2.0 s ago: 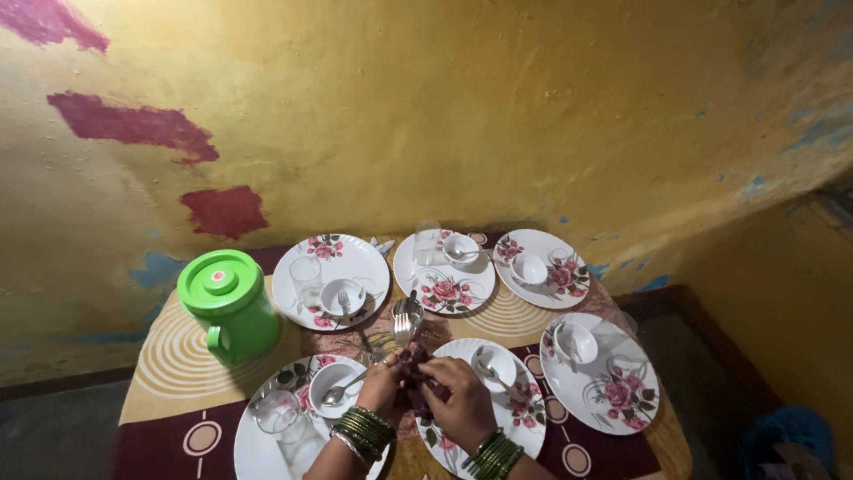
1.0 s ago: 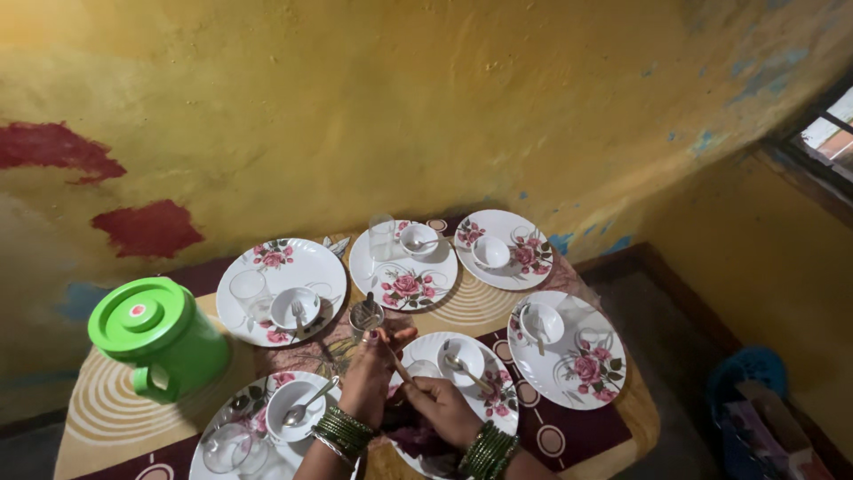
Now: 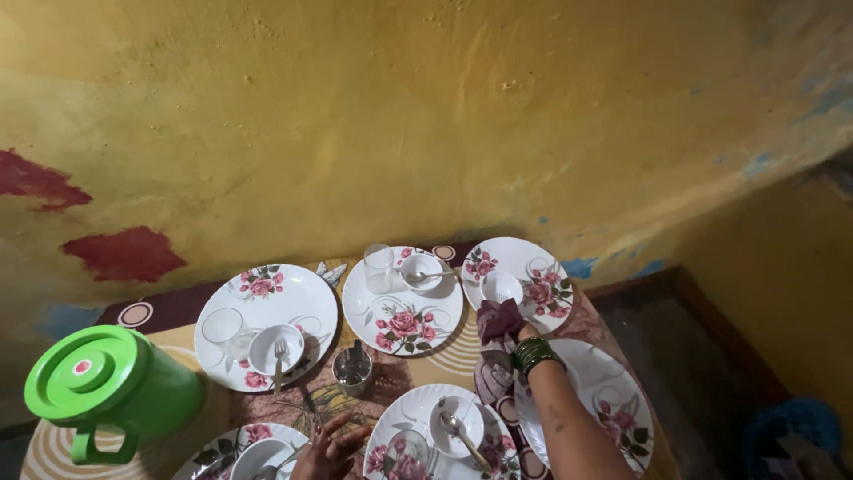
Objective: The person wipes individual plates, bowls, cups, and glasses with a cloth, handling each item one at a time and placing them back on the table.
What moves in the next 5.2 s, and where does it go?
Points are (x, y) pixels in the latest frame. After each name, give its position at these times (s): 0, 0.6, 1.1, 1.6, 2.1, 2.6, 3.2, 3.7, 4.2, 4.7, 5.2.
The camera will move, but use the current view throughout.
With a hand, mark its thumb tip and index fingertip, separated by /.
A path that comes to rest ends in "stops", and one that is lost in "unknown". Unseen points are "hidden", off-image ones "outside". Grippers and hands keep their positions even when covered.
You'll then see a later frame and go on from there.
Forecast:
maroon cloth: (497, 340) (488, 335) (486, 319) (497, 317) (522, 315) (579, 396) outside outside outside outside outside
steel fork: (500, 295) (499, 294) (501, 275) (505, 271) (492, 266) stops
left hand: (338, 423)/(361, 409) (317, 422)/(347, 410) (317, 429)/(346, 416) (328, 430)/(357, 423) (320, 438)/(348, 432) (298, 478)/(332, 465) outside outside (474, 451)/(460, 439) (481, 443)/(443, 434) (548, 406)/(525, 401)
right hand: (499, 309)/(493, 319) (494, 292)/(493, 313) (493, 277)/(484, 289) (503, 274)/(500, 288) (558, 276)/(548, 286) (635, 356)/(599, 350) outside outside outside/(572, 479) outside outside

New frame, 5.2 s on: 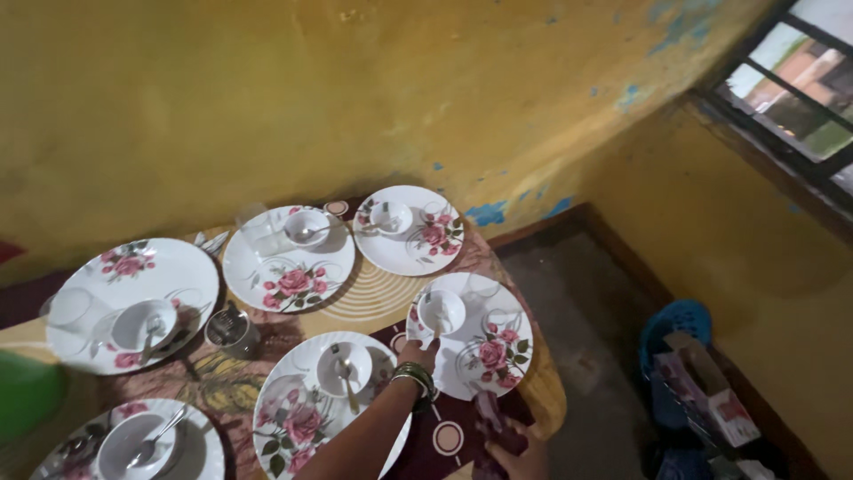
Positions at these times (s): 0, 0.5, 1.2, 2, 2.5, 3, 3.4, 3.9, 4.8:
maroon cloth: (494, 429) (501, 422) (480, 418) (493, 412) (491, 388) (416, 370) (383, 392) (363, 397) (360, 408)
steel fork: (437, 325) (429, 364) hidden hidden hidden (333, 462) stops
small white bowl with leaf pattern: (441, 312) (441, 312) (441, 312) (443, 312) (427, 337) (408, 365) (385, 377) (372, 400) (337, 370)
left hand: (438, 341)/(420, 340) (413, 389)/(404, 385) unknown
right hand: (485, 440)/(498, 415) (494, 433)/(510, 407) (476, 430)/(493, 407) (485, 430)/(498, 404) (479, 401)/(500, 375) (421, 371)/(420, 359) (373, 417)/(372, 399) (366, 404)/(365, 385) (357, 438)/(343, 426)

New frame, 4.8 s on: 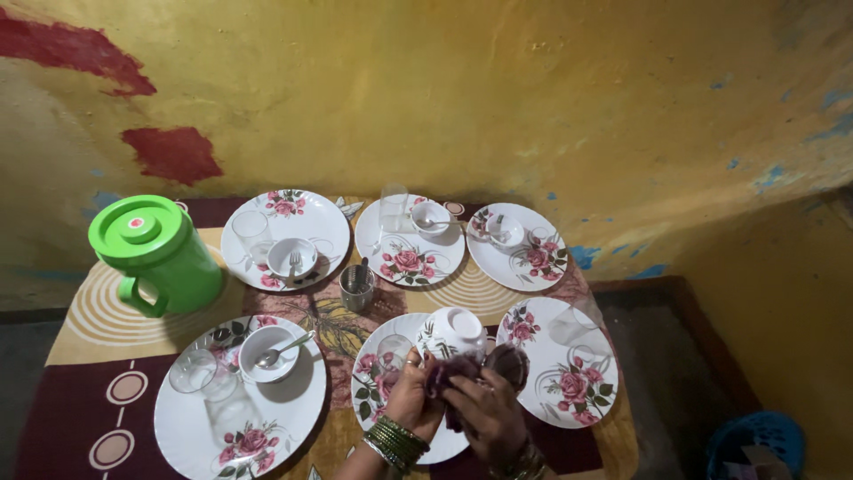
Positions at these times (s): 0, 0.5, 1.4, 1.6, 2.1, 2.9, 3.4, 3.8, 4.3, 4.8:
maroon cloth: (469, 375) (466, 366) (501, 354) (455, 357) (458, 394) (443, 424) (472, 371) (436, 427) (512, 385) (531, 365)
small white bowl with leaf pattern: (452, 337) (437, 353) (430, 366) (435, 398) (434, 384) (423, 386) (416, 383) (409, 368) (515, 342) (539, 336)
left hand: (428, 365)/(429, 338) (428, 372)/(427, 352) (393, 360)/(404, 338) (392, 351)/(413, 347) (431, 365)/(428, 346) (407, 344)/(429, 346) (404, 346)/(428, 351) (390, 339)/(411, 338) (415, 389)/(424, 388) (426, 446)/(417, 438)
right hand: (460, 400)/(452, 384) (482, 372)/(473, 352) (506, 345)/(502, 333) (463, 345)/(447, 342) (466, 353)/(435, 349) (443, 412)/(445, 379) (453, 398)/(453, 386) (425, 418)/(424, 396) (501, 377)/(509, 370) (529, 358)/(526, 353)

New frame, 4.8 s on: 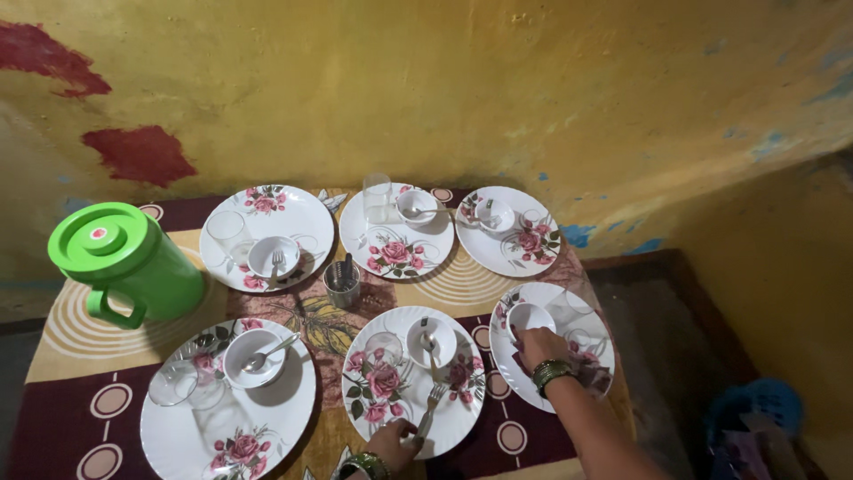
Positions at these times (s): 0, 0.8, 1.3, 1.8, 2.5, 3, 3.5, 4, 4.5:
maroon cloth: (524, 353) (525, 354) (454, 378) (467, 359) (440, 379) (445, 364) (426, 377) (469, 364) (409, 413)
steel fork: (429, 412) (427, 412) (444, 407) (450, 406) (419, 398) (430, 395) (413, 396) (426, 395) (382, 370)
left hand: (420, 440)/(412, 432) (423, 442)/(418, 433) (443, 425)/(455, 402) (440, 420)/(457, 396) (419, 393)/(423, 390) (424, 395)/(432, 396) (423, 398)/(426, 383) (428, 400)/(435, 389) (376, 359)/(401, 359)
right hand: (521, 347)/(518, 342) (524, 349)/(530, 335) (463, 393)/(464, 370) (471, 374)/(461, 353) (451, 397)/(444, 370) (459, 382)/(448, 367) (445, 394)/(432, 377) (471, 349)/(475, 335) (423, 428)/(412, 405)

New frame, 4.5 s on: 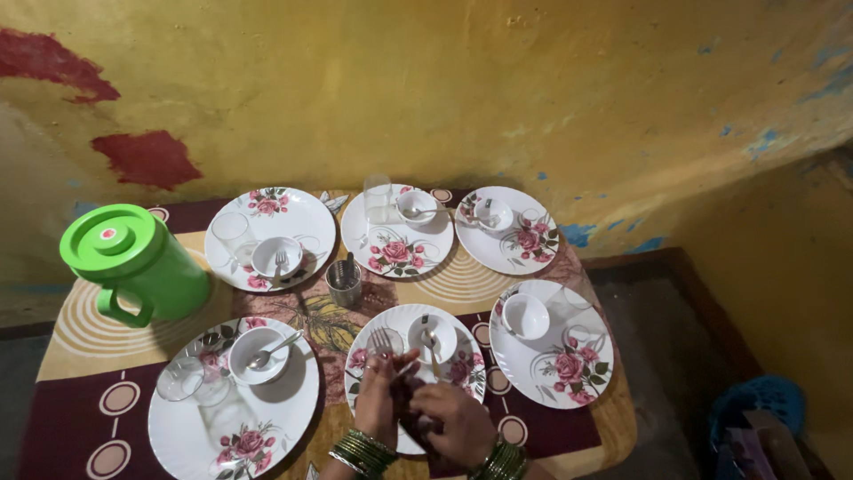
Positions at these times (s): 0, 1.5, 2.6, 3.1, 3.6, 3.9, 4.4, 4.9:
maroon cloth: (414, 407) (536, 365) (435, 430) (417, 380) (430, 370) (447, 372) (419, 324) (412, 337)
steel fork: (386, 357) (531, 335) (431, 380) (407, 383) (412, 379) (417, 370) (408, 351) (396, 349)
left hand: (382, 355)/(406, 355) (417, 403)/(435, 404) (412, 364)/(431, 354) (400, 368)/(422, 390) (399, 374)/(423, 402) (411, 381)/(414, 397) (407, 367)/(415, 362) (389, 365)/(399, 377)
right hand: (428, 422)/(417, 399) (526, 343)/(535, 345) (449, 402)/(442, 385) (427, 394)/(433, 377) (429, 391)/(433, 379) (453, 347)/(463, 342) (421, 337)/(425, 318) (425, 343)/(423, 325)

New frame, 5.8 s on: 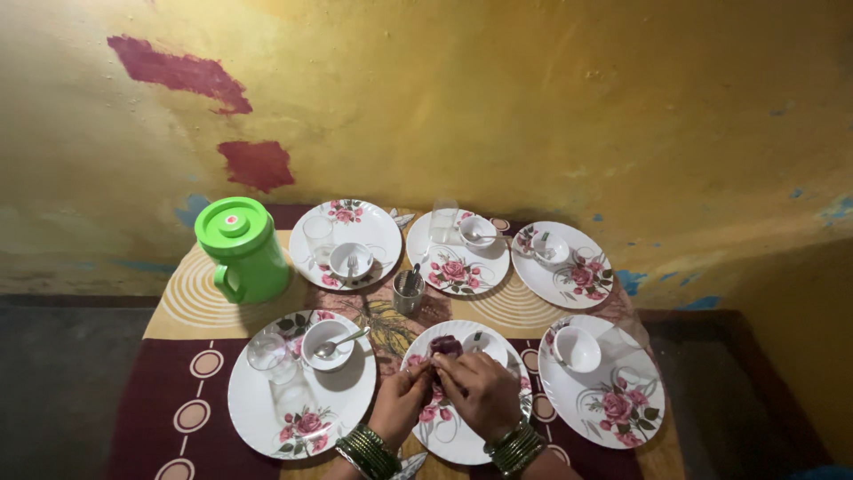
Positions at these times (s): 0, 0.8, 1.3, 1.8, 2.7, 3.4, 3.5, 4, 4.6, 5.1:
maroon cloth: (445, 351) (428, 358) (429, 360) (415, 378) (437, 331) (459, 342) (435, 337) (434, 345) (447, 374) (409, 385)
steel fork: (428, 369) (414, 352) (414, 354) (415, 349) (414, 356) (416, 347) (422, 343) (419, 343) (402, 335) (399, 333)
left hand: (429, 377)/(442, 369) (408, 350)/(428, 344) (389, 337)/(426, 339) (376, 334)/(431, 344) (424, 354)/(434, 331) (417, 355)/(421, 336) (414, 356)/(417, 350) (413, 365)/(417, 342) (410, 349)/(415, 340) (399, 339)/(410, 336)
right hand: (445, 367)/(445, 353) (428, 373)/(427, 361) (422, 377)/(422, 364) (406, 400)/(408, 385) (441, 339)/(439, 327) (456, 331)/(460, 318) (443, 341)/(446, 329) (438, 347)/(440, 336) (447, 347)/(451, 333) (411, 396)/(411, 388)

